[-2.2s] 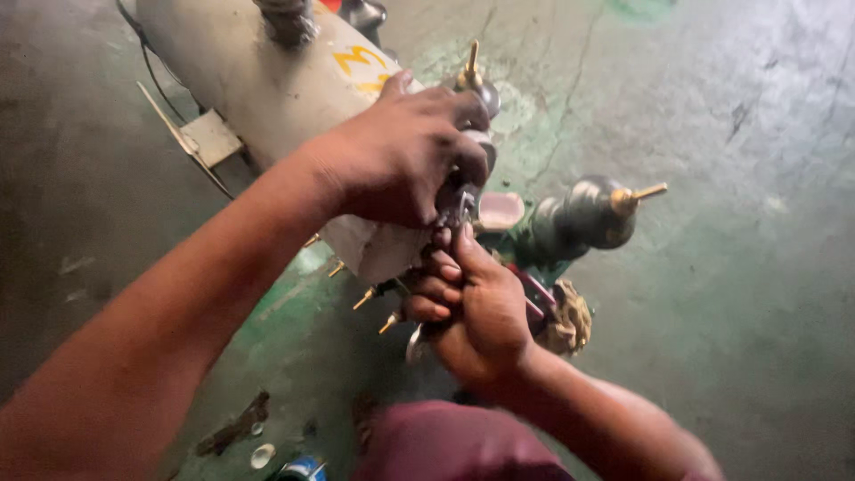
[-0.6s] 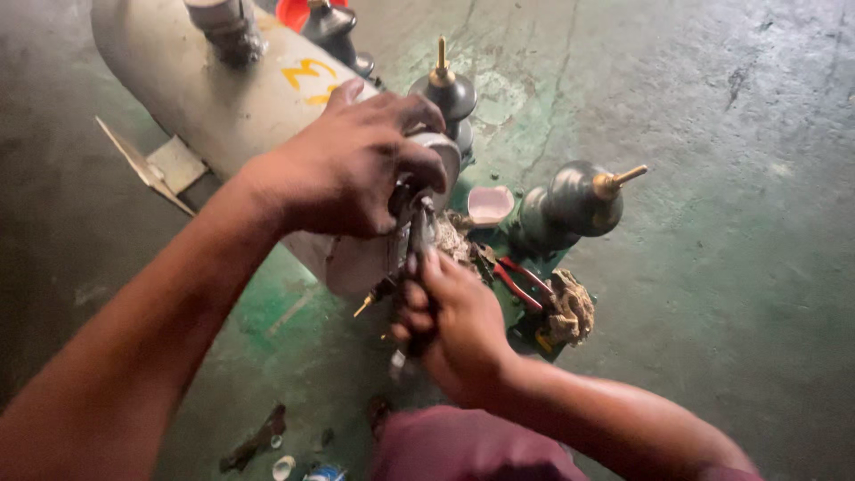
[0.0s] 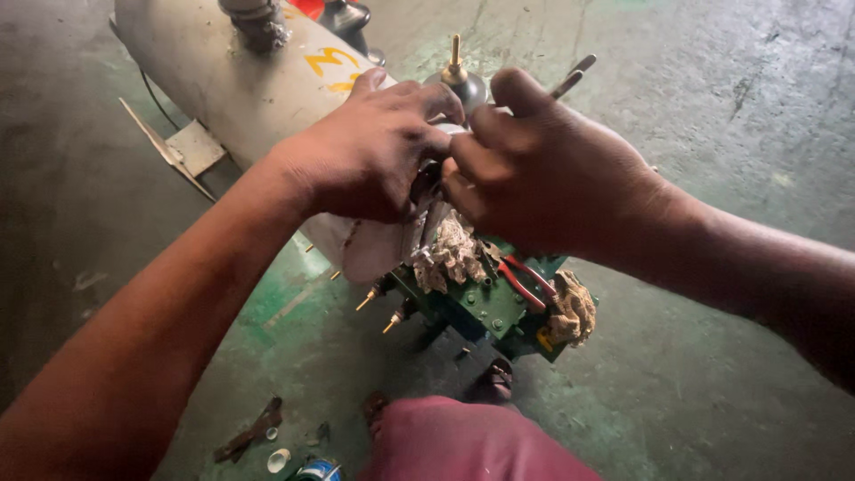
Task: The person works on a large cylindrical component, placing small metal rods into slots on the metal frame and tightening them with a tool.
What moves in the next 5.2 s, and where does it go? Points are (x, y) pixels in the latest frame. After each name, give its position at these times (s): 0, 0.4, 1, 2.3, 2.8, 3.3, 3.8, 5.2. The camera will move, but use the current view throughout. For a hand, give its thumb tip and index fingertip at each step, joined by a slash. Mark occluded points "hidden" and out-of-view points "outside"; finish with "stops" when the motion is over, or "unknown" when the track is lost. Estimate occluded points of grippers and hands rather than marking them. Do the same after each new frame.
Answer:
silver open-ended wrench: (510, 126) (494, 98) (530, 248) (387, 323) (572, 169) (463, 130) (449, 258) (451, 267)
left hand: (424, 196)/(452, 166) (417, 189)/(450, 142) (425, 209)/(455, 186) (422, 198)/(461, 169) (423, 201)/(468, 159) (433, 185)/(456, 135) (426, 214)/(455, 185) (424, 205)/(458, 174)
right hand: (485, 187)/(497, 167) (458, 168)/(450, 155) (494, 227)/(489, 222) (420, 276)/(406, 292) (510, 148)/(482, 158) (485, 163)/(472, 137) (465, 260)/(452, 268) (466, 247)/(453, 257)

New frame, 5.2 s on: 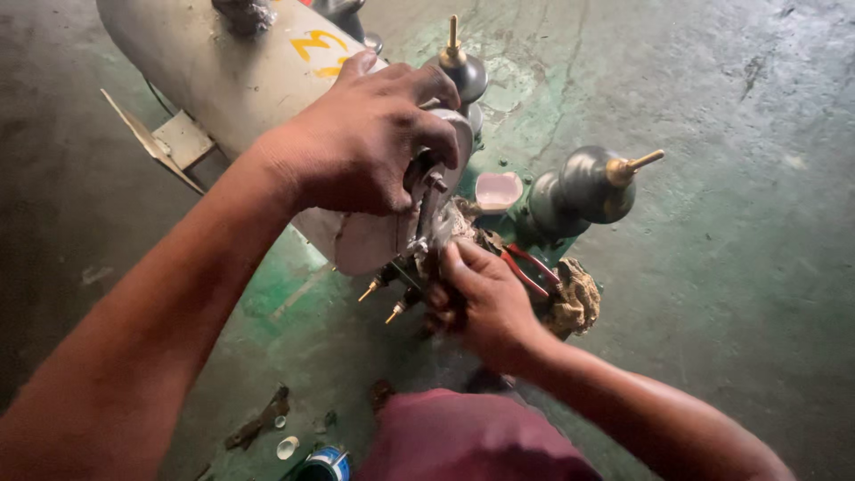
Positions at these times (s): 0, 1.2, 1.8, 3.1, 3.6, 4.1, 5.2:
silver open-ended wrench: (441, 265) (481, 219) (503, 249) (391, 308) (472, 215) (431, 262) (452, 204)
left hand: (410, 203)/(444, 170) (400, 206)/(438, 170) (404, 203)/(438, 169) (388, 203)/(437, 166) (398, 204)/(444, 168) (393, 205)/(441, 169) (401, 199)/(442, 162)
right hand: (455, 243)/(443, 254) (420, 149)/(416, 152) (479, 254)/(470, 235) (409, 287)/(397, 304) (454, 251)/(447, 237) (421, 236)/(409, 256) (445, 240)/(452, 231)

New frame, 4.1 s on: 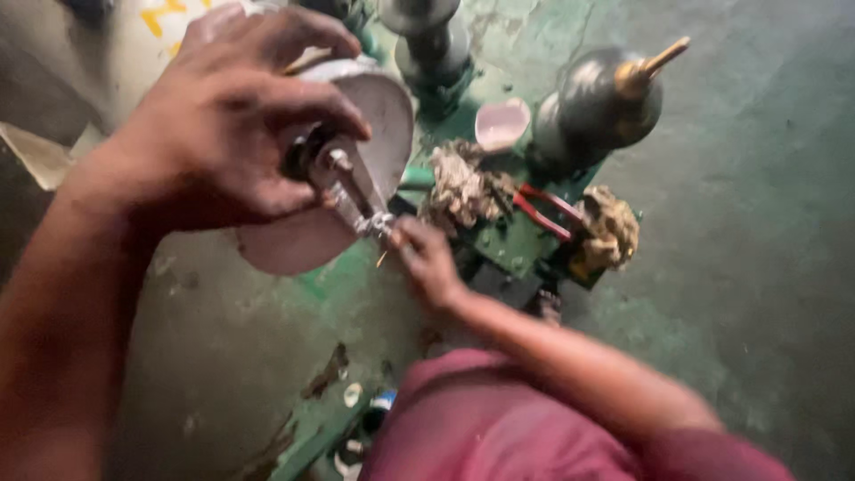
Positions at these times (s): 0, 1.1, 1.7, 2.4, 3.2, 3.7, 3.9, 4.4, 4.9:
silver open-ended wrench: (412, 244) (406, 180) (396, 196) (399, 196) (419, 186) (416, 224) (416, 222) (446, 122) (331, 116)
left hand: (313, 208)/(355, 152) (319, 200)/(351, 143) (317, 192)/(350, 139) (329, 201)/(352, 144) (317, 209)/(365, 138) (342, 211)/(370, 146) (331, 215)/(371, 148) (315, 206)/(371, 93) (337, 198)/(351, 104)
right hand: (393, 218)/(386, 242) (407, 224)/(414, 211) (406, 229)/(391, 211) (416, 219)/(416, 208) (406, 221)/(408, 207) (407, 235)/(422, 226) (400, 230)/(422, 229) (409, 160)/(418, 142) (353, 154)/(378, 132)

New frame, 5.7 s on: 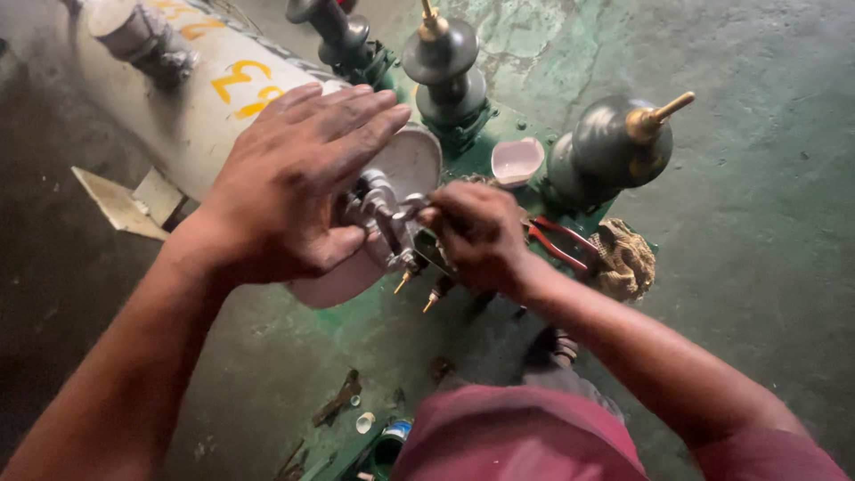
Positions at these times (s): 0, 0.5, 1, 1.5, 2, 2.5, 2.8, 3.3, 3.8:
silver open-ended wrench: (452, 220) (406, 132) (382, 118) (439, 192) (365, 179) (383, 139) (418, 126) (396, 117) (412, 173)
left hand: (365, 234)/(403, 109) (372, 225)/(392, 135) (356, 222)/(377, 134) (368, 234)/(397, 106) (370, 221)/(394, 154) (370, 230)/(384, 162) (371, 220)/(393, 125) (369, 216)/(391, 145) (390, 244)/(391, 146)
right hand: (432, 207)/(430, 203) (412, 192)/(419, 170) (408, 170)/(434, 143) (411, 211)/(447, 193) (404, 152)/(408, 146) (423, 184)/(419, 160) (404, 189)/(432, 154) (393, 198)/(404, 153) (380, 226)/(424, 183)

